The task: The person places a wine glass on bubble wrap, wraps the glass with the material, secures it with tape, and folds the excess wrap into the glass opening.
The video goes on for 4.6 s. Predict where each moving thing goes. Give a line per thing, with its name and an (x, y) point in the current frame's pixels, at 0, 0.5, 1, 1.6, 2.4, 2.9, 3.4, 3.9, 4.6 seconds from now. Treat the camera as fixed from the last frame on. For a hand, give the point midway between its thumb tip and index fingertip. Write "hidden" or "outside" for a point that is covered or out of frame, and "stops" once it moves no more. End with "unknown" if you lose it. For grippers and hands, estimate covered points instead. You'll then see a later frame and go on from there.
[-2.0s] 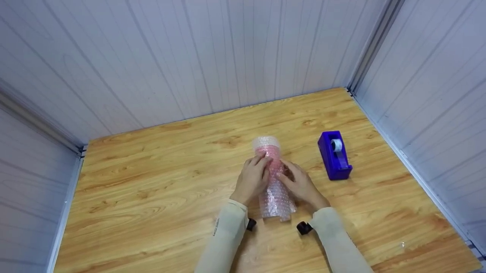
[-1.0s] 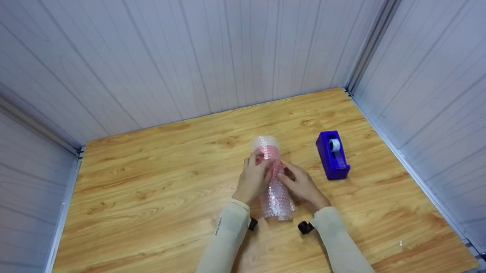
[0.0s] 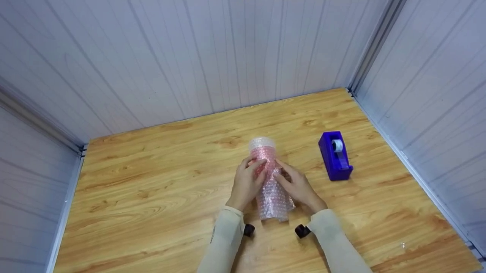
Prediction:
red glass wrapped in bubble wrap: (269, 179) (266, 180) (262, 182) (256, 183) stops
left hand: (264, 164) (259, 166) (252, 169) (245, 168) (247, 167) (249, 164) stops
right hand: (273, 165) (271, 166) (265, 171) (255, 178) (251, 181) (252, 184) (253, 186) (254, 187) (277, 179)

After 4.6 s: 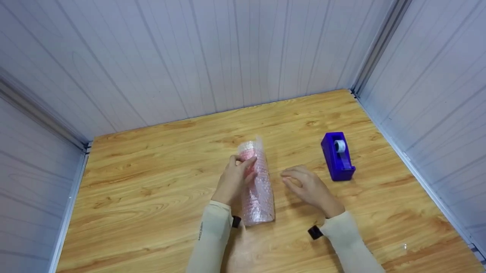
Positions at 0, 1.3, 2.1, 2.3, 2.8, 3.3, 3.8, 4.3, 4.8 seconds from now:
right hand: (279, 178) (346, 159) (347, 159) (347, 160) (349, 159) (351, 161) (351, 162) (351, 164) (352, 169)

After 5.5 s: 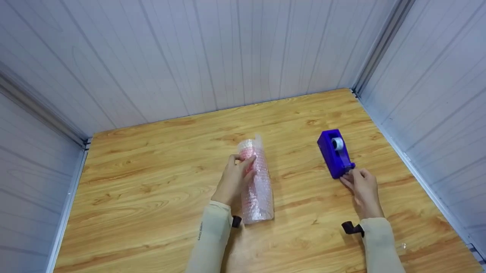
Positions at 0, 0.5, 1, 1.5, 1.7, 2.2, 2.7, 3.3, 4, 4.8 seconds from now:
piece of clear tape: (349, 171) (347, 172) (347, 172) (346, 173) (344, 178) (341, 179) (336, 179) (320, 174) (278, 163) (255, 160)
right hand: (348, 171) (345, 171) (345, 171) (345, 173) (343, 178) (341, 179) (336, 176) (317, 171) (276, 164) (253, 162)

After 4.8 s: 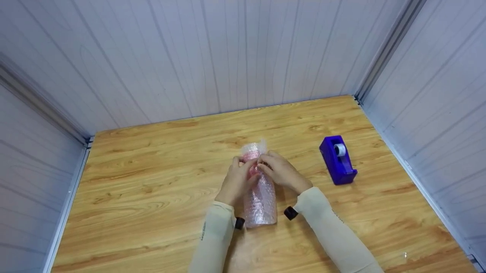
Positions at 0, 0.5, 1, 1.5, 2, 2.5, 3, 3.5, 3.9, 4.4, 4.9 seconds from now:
red glass wrapped in bubble wrap: (259, 184) (259, 185) (258, 185) (259, 184) (258, 184) (258, 185) (257, 185) (257, 181) (258, 172) (262, 166) (263, 168)
left hand: (257, 165) (257, 165) (257, 165) (257, 166) (255, 162) (251, 161) (243, 163) (245, 159) (247, 153) (251, 157) (252, 159)
right hand: (256, 165) (254, 166) (257, 163) (258, 160) (258, 160) (258, 161) (261, 163) (261, 158) (266, 152) (270, 156) (272, 159)

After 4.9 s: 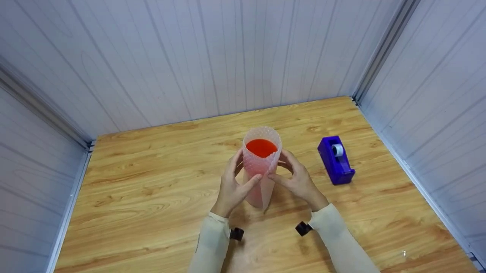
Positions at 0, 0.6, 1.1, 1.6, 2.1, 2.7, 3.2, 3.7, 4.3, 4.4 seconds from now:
right hand: (269, 160) (271, 159) (273, 158) (270, 159) (269, 161) (271, 161) (273, 164) (270, 168) (269, 173) (268, 173)

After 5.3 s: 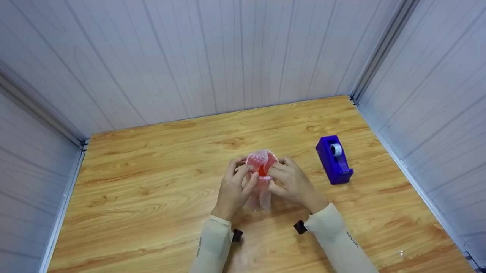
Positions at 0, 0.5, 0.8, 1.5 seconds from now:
left hand: (255, 170) (259, 158) (264, 160) (267, 161)

